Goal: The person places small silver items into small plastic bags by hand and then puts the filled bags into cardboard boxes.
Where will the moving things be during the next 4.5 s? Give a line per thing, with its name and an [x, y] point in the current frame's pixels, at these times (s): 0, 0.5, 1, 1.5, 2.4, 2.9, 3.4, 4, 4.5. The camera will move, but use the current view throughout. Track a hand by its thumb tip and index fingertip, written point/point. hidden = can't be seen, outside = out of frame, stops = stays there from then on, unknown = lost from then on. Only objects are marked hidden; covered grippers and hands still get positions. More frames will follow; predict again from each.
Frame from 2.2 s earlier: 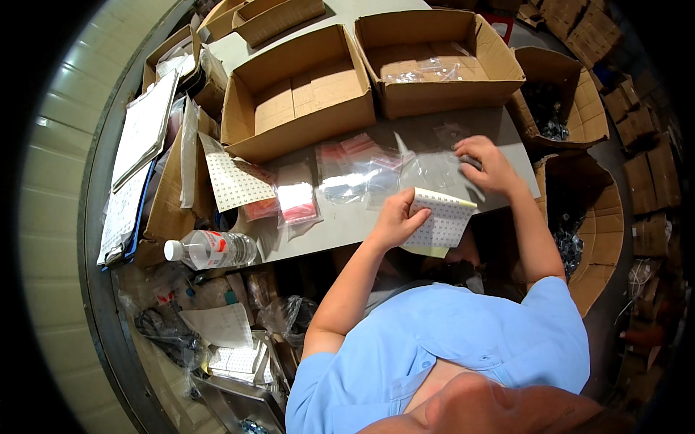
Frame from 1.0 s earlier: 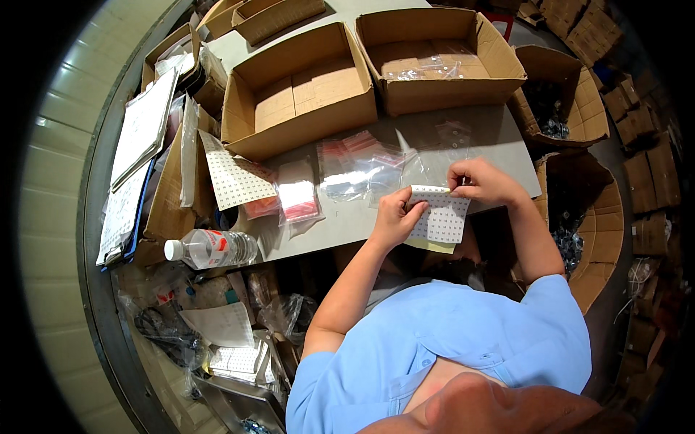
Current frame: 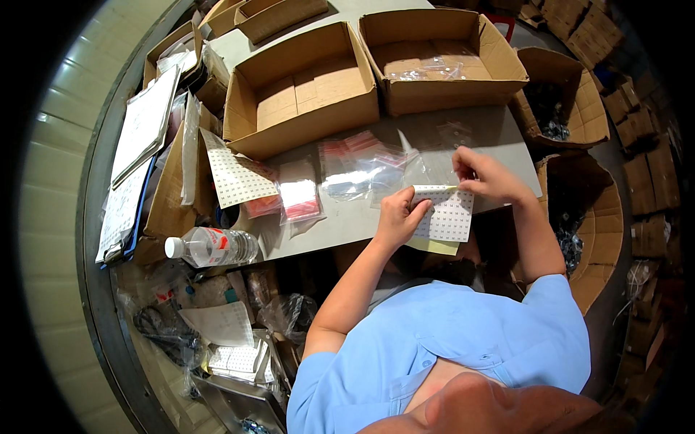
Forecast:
folded sheet of small round stickers: [444, 217] [447, 225] [449, 225] [449, 227] [446, 229] [447, 227] [447, 227] [446, 229] [449, 236]
bunch of small clear zip bags: [438, 159] [438, 159] [433, 168] [444, 160] [412, 123] [436, 46] [438, 54] hidden hidden
bunch of small clear zip bags: hidden hidden hidden hidden [391, 176] [391, 176] [391, 176] [391, 176] [412, 178]
left hand: [428, 204]/[423, 198] [435, 213]/[424, 210] [437, 216]/[424, 212] [436, 216]/[426, 212] [436, 224]/[425, 221] [437, 222]/[424, 217] [436, 222]/[423, 218] [435, 224]/[424, 220] [436, 232]/[427, 227]
right hand: [461, 190]/[459, 170] [443, 161]/[444, 141] [436, 163]/[440, 145] [468, 157]/[465, 144] [443, 129]/[440, 120] [452, 55]/[453, 43] [455, 54]/[456, 39] [425, 87]/[417, 74] [424, 194]/[412, 164]

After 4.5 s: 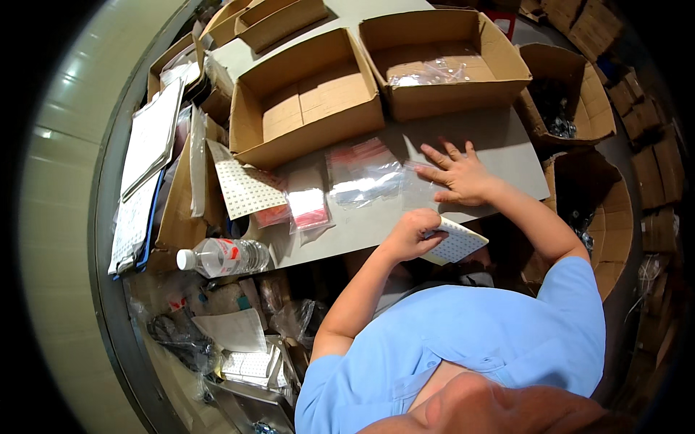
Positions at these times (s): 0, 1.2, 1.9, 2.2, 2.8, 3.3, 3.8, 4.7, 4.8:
folded sheet of small round stickers: [457, 241] [454, 232] [448, 231] [452, 235] [454, 231] stops
bunch of small clear zip bags: [419, 183] [430, 169] [440, 166] stops
left hand: [444, 237]/[435, 232] [441, 224]/[437, 218] [436, 219]/[430, 211] [437, 219]/[429, 213] [442, 219]/[430, 218] [441, 219]/[428, 217] [438, 216]/[428, 212] [439, 215]/[423, 218] [439, 215]/[424, 218]
right hand: [431, 199]/[419, 168] [413, 139]/[432, 138] [447, 209]/[445, 201] [453, 207]/[453, 200] [475, 168]/[477, 147] [458, 159]/[461, 143] [445, 164]/[450, 154] [439, 209]/[443, 198] [439, 209]/[443, 198]

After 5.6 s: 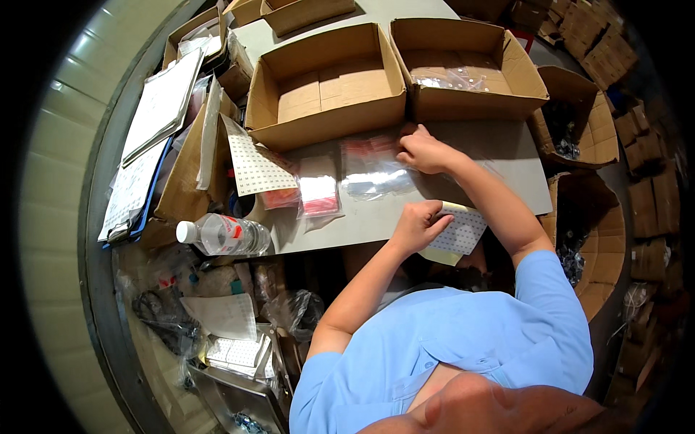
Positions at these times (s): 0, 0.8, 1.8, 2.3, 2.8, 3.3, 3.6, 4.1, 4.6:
bunch of small clear zip bags: hidden hidden [445, 155] [490, 163] [498, 178] [485, 179] [486, 160] [461, 77] hidden
bunch of small clear zip bags: hidden hidden [396, 170] [408, 173] [423, 174] [424, 172] [424, 171] [424, 174] [425, 178]
left hand: [449, 218]/[435, 217] [451, 222]/[439, 219] [439, 216]/[421, 218] [447, 222]/[433, 222] [445, 224]/[430, 224] unknown
right hand: [400, 160]/[409, 154] [400, 171]/[395, 148] [441, 155]/[444, 143] [493, 161]/[497, 152] [494, 182]/[502, 164] [482, 175]/[485, 162] [484, 146]/[488, 139] [459, 76]/[467, 60] [429, 170]/[424, 160]

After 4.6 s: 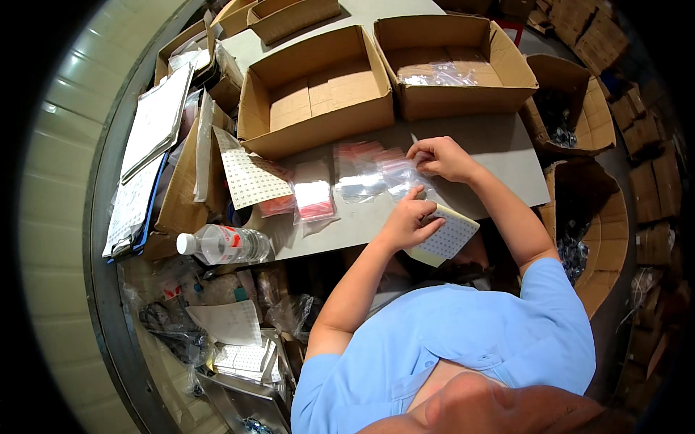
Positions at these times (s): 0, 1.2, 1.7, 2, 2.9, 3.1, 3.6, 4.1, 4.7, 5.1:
bunch of small clear zip bags: [417, 177] [439, 174] [446, 167] [452, 170] [458, 167] stops
left hand: [440, 221]/[425, 221] [439, 221]/[431, 217] [438, 221]/[430, 217] [434, 219]/[429, 214] [431, 214]/[430, 203] [432, 213]/[430, 203] [428, 214]/[426, 206] [431, 215]/[430, 206] [432, 213]/[432, 201] [438, 217]/[436, 206]
right hand: [421, 168]/[415, 159] [444, 160]/[456, 142] [448, 153]/[442, 140] [467, 167]/[468, 143] [466, 212]/[465, 201] [469, 209]/[466, 199] [469, 209]/[471, 200] [472, 211]/[473, 201] [477, 210]/[479, 203] [467, 181]/[465, 169]

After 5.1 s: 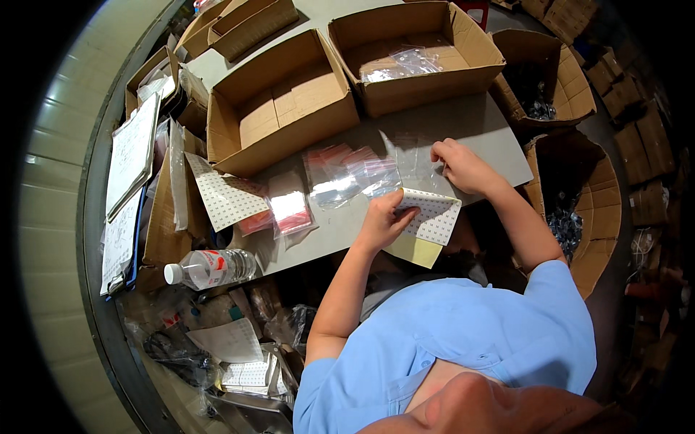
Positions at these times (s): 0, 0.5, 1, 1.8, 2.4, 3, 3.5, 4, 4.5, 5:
left hand: [417, 211]/[413, 200] [416, 209]/[411, 200] [412, 205]/[408, 194] [411, 205]/[408, 192] [414, 203]/[407, 195] [418, 210]/[404, 205] [417, 214]/[409, 212] [417, 216]/[408, 211] [418, 216]/[406, 213] [413, 211]/[405, 203]
right hand: [442, 170]/[439, 158] [439, 154]/[437, 142] [435, 144]/[439, 137] [434, 188]/[431, 181] [424, 142]/[417, 126] [389, 169]/[390, 163] [390, 169]/[385, 157] [403, 149]/[394, 134] [456, 151]/[447, 127] [419, 196]/[413, 186]

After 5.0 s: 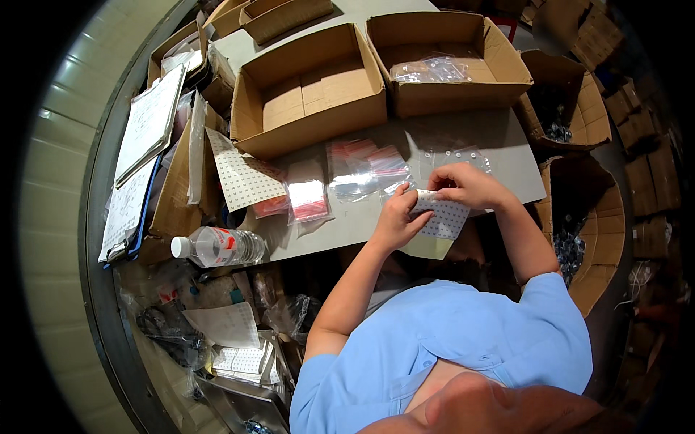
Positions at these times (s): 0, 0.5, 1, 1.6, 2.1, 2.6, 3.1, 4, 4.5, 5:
bunch of small clear zip bags: [453, 158] [453, 158] [446, 161] [440, 163] [428, 150] [444, 51] [431, 67] stops
stack of red-striped zip bags: [391, 169] [391, 169] [391, 169] [391, 169] [391, 169] [391, 169] [391, 169] [391, 165] [408, 167] [391, 162]
left hand: [429, 214]/[422, 206] [426, 213]/[419, 202] [423, 206]/[416, 193] [428, 210]/[414, 204] [432, 221]/[424, 207] [429, 218]/[419, 206] [432, 219]/[419, 209] [434, 230]/[424, 226] [430, 222]/[426, 212] [430, 221]/[420, 216]
right hand: [437, 199]/[433, 190] [441, 201]/[444, 192] [433, 192]/[437, 182] [442, 150]/[450, 128] [440, 172]/[428, 155] [451, 42]/[449, 36] [430, 153]/[421, 137] [401, 198]/[385, 171] [423, 135]/[419, 122] [413, 155]/[400, 143]

